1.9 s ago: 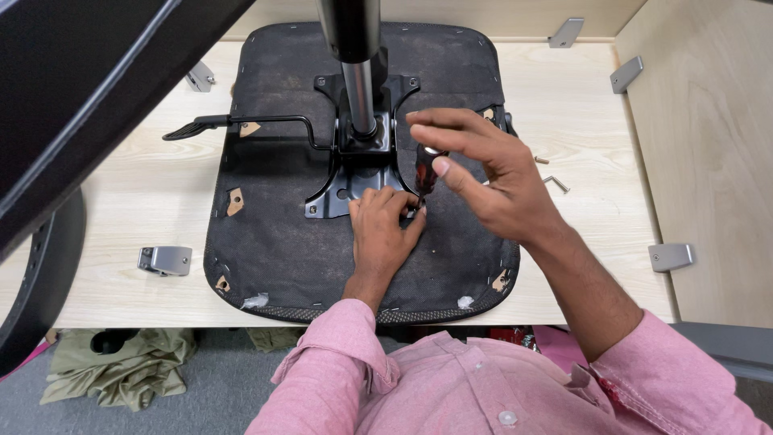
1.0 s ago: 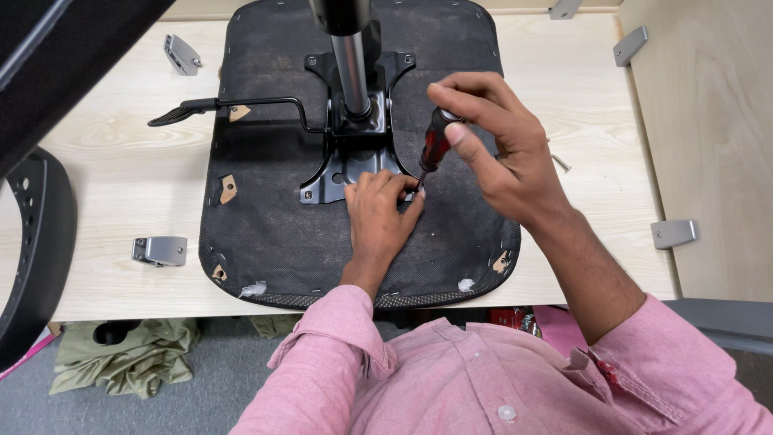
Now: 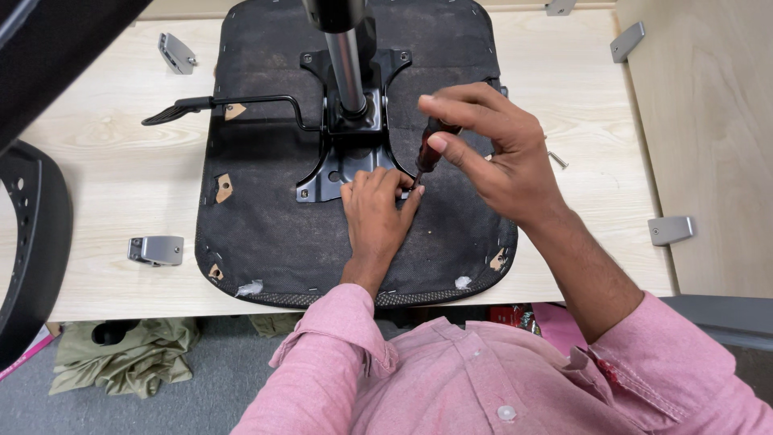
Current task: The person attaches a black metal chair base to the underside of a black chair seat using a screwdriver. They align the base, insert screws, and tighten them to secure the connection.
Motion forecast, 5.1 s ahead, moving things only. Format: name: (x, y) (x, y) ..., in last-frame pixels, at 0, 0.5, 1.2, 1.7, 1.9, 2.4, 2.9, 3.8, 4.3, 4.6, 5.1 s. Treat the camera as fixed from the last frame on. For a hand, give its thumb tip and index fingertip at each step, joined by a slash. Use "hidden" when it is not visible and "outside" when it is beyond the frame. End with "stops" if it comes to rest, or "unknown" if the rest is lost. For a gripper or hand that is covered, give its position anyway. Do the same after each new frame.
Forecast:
red and black screwdriver: (430, 149) (431, 146) (459, 133) (447, 146) (445, 140) (432, 146) (420, 170) (431, 142) (427, 142) (423, 147) (418, 140)
right hand: (434, 142)/(424, 106) (434, 142)/(427, 107) (458, 115)/(465, 83) (443, 104)/(447, 135) (424, 86)/(450, 155) (455, 82)/(427, 144) (410, 133)/(368, 118) (458, 83)/(417, 124) (434, 106)/(418, 97) (419, 134)/(414, 102) (435, 133)/(419, 100)

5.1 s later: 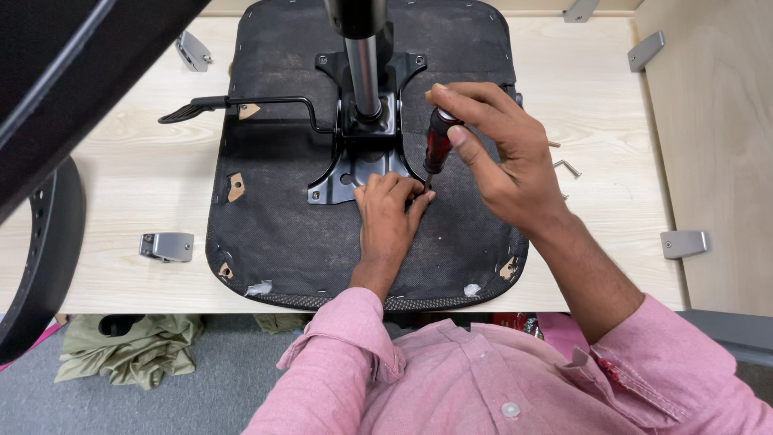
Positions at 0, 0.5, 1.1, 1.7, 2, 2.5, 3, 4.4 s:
red and black screwdriver: (437, 145) (444, 142) (410, 167) (422, 155) (445, 151) (441, 154) (441, 154) (432, 153)
right hand: (454, 138)/(441, 104) (465, 130)/(442, 104) (416, 156)/(399, 135) (432, 149)/(425, 126) (442, 128)/(456, 112) (429, 135)/(437, 113) (437, 133)/(439, 111) (449, 137)/(426, 112)

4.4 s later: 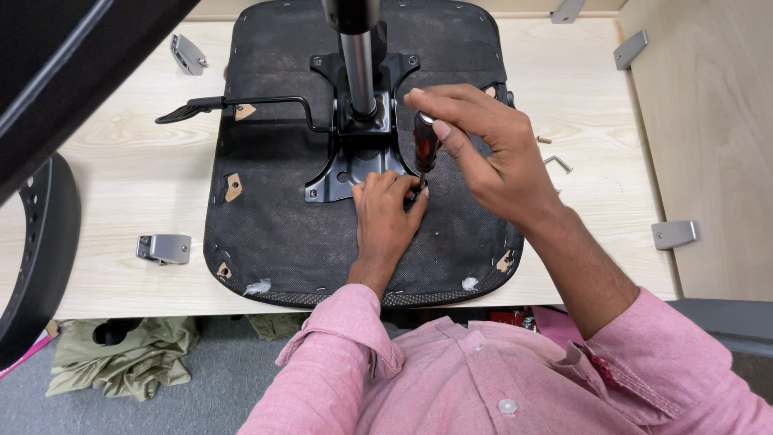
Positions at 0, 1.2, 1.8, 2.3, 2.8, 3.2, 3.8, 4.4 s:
red and black screwdriver: (425, 145) (442, 140) (511, 200) (534, 163) (535, 136) (531, 134) (519, 123) (451, 162)
small metal screw: hidden hidden (527, 164) hidden hidden hidden hidden (415, 173)
left hand: (427, 193)/(419, 185) (428, 194)/(420, 185) (437, 195)/(434, 184) (448, 174)/(438, 135) (380, 178)/(372, 157) (384, 186)/(377, 166) (387, 184)/(381, 167) (413, 177)/(414, 163)
right hand: (442, 129)/(419, 105) (445, 137)/(446, 105) (537, 213)/(528, 194) (530, 188)/(529, 184) (524, 167)/(537, 161) (525, 158)/(533, 152) (513, 136)/(511, 126) (417, 162)/(417, 167)

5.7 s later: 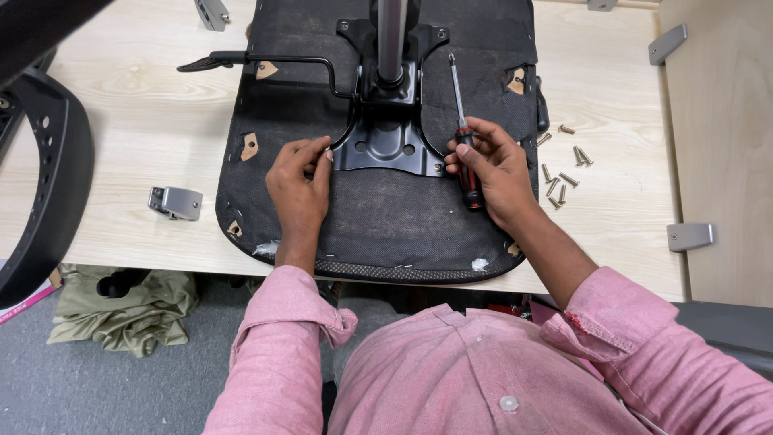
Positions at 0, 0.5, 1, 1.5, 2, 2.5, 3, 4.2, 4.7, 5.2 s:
red and black screwdriver: (465, 147) (466, 147) (467, 147) (464, 146) (459, 155) (450, 152) (447, 156) (325, 96) (316, 86) (289, 76)
small metal screw: (327, 151) (330, 152) (330, 152) (328, 154) (329, 151) (327, 155) (329, 154) (318, 154) (319, 155) (313, 158)
right hand: (461, 146)/(463, 121) (464, 147)/(463, 120) (465, 145)/(463, 121) (460, 150)/(459, 122) (464, 147)/(466, 148) (457, 152)/(456, 146) (458, 157)/(452, 147) (314, 90)/(299, 34) (299, 76)/(286, 32) (263, 84)/(249, 31)

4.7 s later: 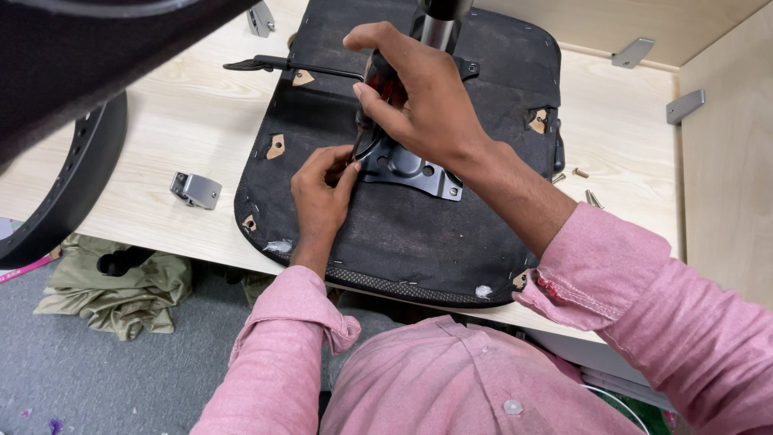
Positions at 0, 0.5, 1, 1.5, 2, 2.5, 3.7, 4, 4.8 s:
red and black screwdriver: (372, 97) (349, 84) (344, 98) (340, 91) (337, 98) (342, 98) (349, 105) (345, 99) (345, 108)
left hand: (356, 163)/(355, 150) (356, 163)/(354, 146) (359, 167)/(345, 134) (358, 165)/(329, 128) (363, 168)/(339, 138) (362, 171)/(341, 141) stops
right hand: (357, 86)/(357, 45) (323, 87)/(324, 39) (325, 73)/(294, 12) (330, 68)/(309, 19) (324, 68)/(303, 27) (324, 64)/(321, 44) (337, 79)/(344, 53) (348, 63)/(333, 46) (337, 87)/(331, 61)

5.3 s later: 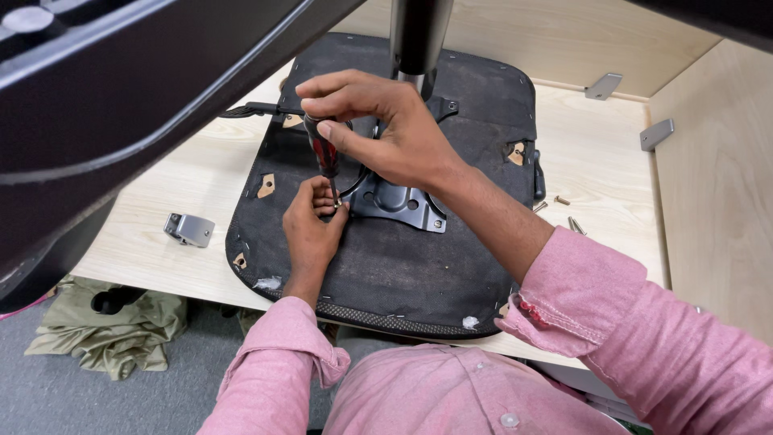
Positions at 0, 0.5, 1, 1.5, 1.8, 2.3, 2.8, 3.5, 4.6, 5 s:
red and black screwdriver: (324, 150) (320, 148) (329, 146) (325, 147) (320, 152) (327, 163) (327, 155) (335, 151) (342, 150) (346, 157)
right hand: (326, 128)/(311, 113) (324, 126)/(300, 112) (329, 121)/(317, 104) (325, 128)/(318, 111) (319, 131)/(314, 118) (316, 135)/(327, 121) (319, 125)/(334, 114) (326, 130)/(337, 112) (347, 123)/(345, 111) (352, 130)/(352, 117)

